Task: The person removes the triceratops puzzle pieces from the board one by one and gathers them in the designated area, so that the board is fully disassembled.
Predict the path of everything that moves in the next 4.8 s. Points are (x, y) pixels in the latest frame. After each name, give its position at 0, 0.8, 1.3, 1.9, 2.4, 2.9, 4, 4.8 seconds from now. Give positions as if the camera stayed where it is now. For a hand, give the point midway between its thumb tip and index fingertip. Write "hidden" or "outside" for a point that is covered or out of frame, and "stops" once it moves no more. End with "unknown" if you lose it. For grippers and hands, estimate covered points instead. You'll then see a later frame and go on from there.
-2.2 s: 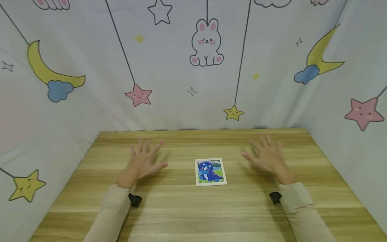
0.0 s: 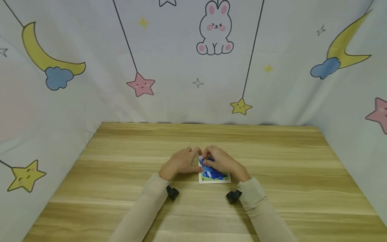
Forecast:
blue and pink corner puzzle piece: (204, 162) (214, 157) (235, 159) (237, 160) hidden hidden hidden hidden
blue dinosaur frill puzzle piece: (212, 161) (212, 161) (212, 161) (212, 161) (212, 161) (212, 161) (212, 161) (220, 154)
right hand: (200, 159) (210, 153) (231, 155) (232, 154) (214, 155) (210, 162) (210, 161) (219, 154)

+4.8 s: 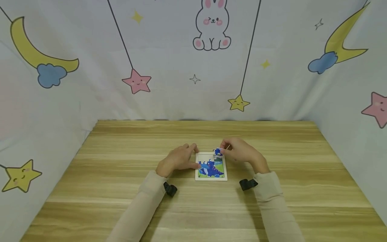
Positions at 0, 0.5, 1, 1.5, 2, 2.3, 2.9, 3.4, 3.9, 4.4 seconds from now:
blue dinosaur frill puzzle piece: (218, 151) (243, 154) (246, 154) stops
mountain scenery corner puzzle piece: (218, 159) (218, 159) (218, 159) (218, 159) (218, 159) (218, 159) (219, 157) (243, 149) (260, 155) (258, 155)
right hand: (217, 151) (239, 150) (243, 152) (237, 148) (220, 153) (214, 158) (215, 155) (239, 146) (254, 151) (252, 152)

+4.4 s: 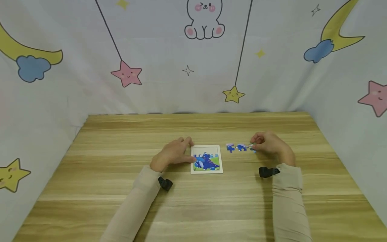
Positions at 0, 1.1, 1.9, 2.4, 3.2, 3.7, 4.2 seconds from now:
light blue edge puzzle piece: (199, 159) (199, 159) (199, 158) (225, 153) (232, 159) stops
right hand: (247, 145) (198, 153) (197, 155) (222, 149) (221, 154) (202, 158) (205, 152)

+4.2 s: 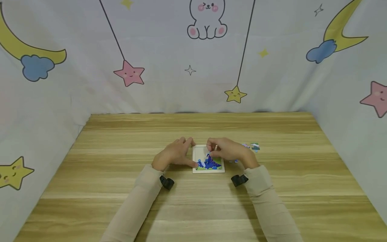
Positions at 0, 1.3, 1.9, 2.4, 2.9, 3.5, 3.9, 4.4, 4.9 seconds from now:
dark blue center puzzle piece: (209, 157) (246, 159) hidden hidden hidden (246, 159) stops
green and light blue puzzle piece: (216, 158) (216, 158) (216, 158) (215, 158) (215, 157) (238, 151) (254, 155) (258, 157) (257, 158)
right hand: (207, 152) (240, 152) (215, 155) (210, 159) (210, 158) (233, 149) (250, 153) stops

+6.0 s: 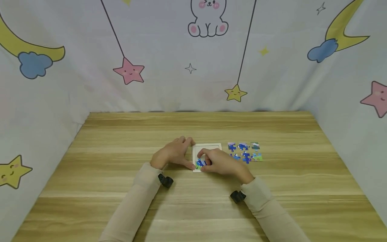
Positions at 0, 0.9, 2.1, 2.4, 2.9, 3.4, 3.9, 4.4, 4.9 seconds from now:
dinosaur foot corner puzzle piece: (200, 164) (200, 164) (236, 172) stops
dark blue dinosaur body puzzle piece: (209, 165) (209, 165) (209, 165) (209, 165) (209, 165) (208, 165) (212, 165) (236, 162) (248, 171)
right hand: (196, 162) (198, 161) (234, 167) (229, 165) (206, 163) (205, 164) (212, 163) (235, 161) (246, 167)

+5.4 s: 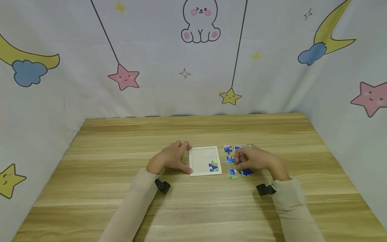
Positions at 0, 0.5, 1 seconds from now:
right hand: (233, 165) (210, 166) (210, 163)

